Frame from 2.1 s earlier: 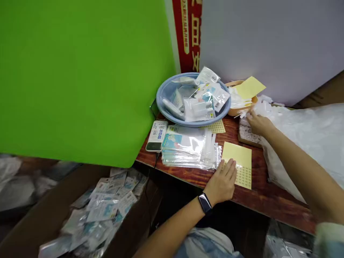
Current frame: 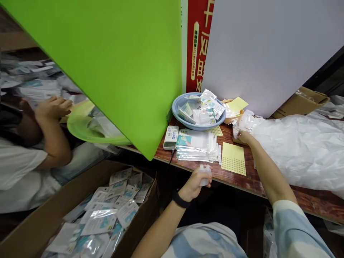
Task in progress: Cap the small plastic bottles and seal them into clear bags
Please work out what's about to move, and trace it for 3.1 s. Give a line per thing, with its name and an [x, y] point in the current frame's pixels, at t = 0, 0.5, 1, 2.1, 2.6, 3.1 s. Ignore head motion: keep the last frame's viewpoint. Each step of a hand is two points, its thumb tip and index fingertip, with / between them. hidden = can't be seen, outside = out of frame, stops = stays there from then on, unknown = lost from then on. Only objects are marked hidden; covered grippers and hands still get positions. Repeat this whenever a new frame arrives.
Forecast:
pair of small plastic bottles: [204, 176] [200, 177] [200, 171] [209, 188] [216, 195] [189, 180]
left hand: [210, 178]/[212, 170] [208, 179]/[208, 171] [207, 172]/[206, 166] [210, 189]/[214, 181] [218, 192]/[216, 186] [191, 185]/[191, 178]
right hand: [232, 134]/[234, 132] [239, 130]/[239, 132] [241, 126]/[240, 129] [217, 183]/[219, 186] [217, 189]/[220, 194] [219, 172]/[214, 176]

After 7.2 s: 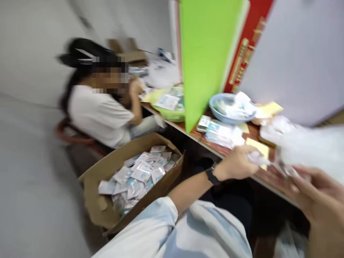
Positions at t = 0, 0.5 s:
pair of small plastic bottles: [255, 158] [270, 187]
left hand: [261, 165]/[264, 159] [259, 190]/[268, 194]
right hand: [293, 182]/[296, 177] [304, 213]/[294, 209]

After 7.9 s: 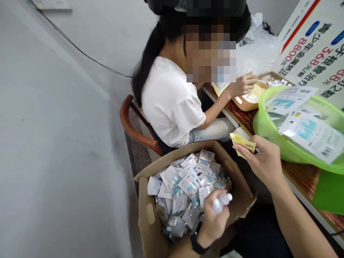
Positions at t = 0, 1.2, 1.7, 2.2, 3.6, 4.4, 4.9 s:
pair of small plastic bottles: [221, 203] [232, 165] [249, 200] [235, 203] [258, 207] outside outside
yellow paper note: [243, 144] [258, 162] [264, 166] [253, 175] hidden hidden hidden
left hand: [225, 208]/[227, 195] [238, 179]/[246, 160] [258, 214]/[265, 183] [248, 216]/[241, 174] [272, 219]/[269, 201] outside outside
right hand: [234, 144]/[254, 156] [261, 158]/[262, 164] [250, 157]/[253, 162] [249, 167]/[240, 170] [279, 209]/[272, 195] unknown

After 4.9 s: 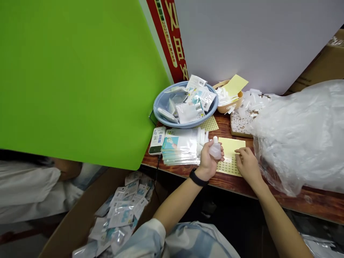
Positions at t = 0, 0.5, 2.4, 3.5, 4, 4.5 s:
pair of small plastic bottles: [216, 149] [222, 148] [221, 150] hidden [297, 100] [194, 162]
left hand: [215, 140]/[222, 144] [224, 142]/[225, 146] [215, 139]/[225, 143] unknown
right hand: [235, 155]/[231, 154] [235, 157]/[231, 159] [227, 164]/[223, 153] outside unknown

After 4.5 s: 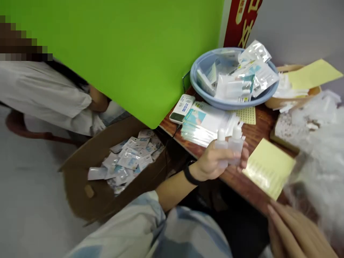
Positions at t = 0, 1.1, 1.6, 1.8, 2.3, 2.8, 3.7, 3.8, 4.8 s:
pair of small plastic bottles: [229, 148] [236, 214] [252, 192] [241, 180] hidden hidden hidden hidden hidden
clear bag with printed card: hidden hidden [202, 124] [201, 122] [207, 128] [209, 129] [220, 135] [218, 130] [224, 168]
right hand: [258, 219]/[255, 211] [243, 233]/[241, 209] [263, 194]/[262, 183] [250, 179]/[249, 169] [233, 140]/[233, 138] [226, 128]/[227, 133] [266, 147]/[243, 132] [270, 156]/[257, 131] [198, 217]/[216, 220]

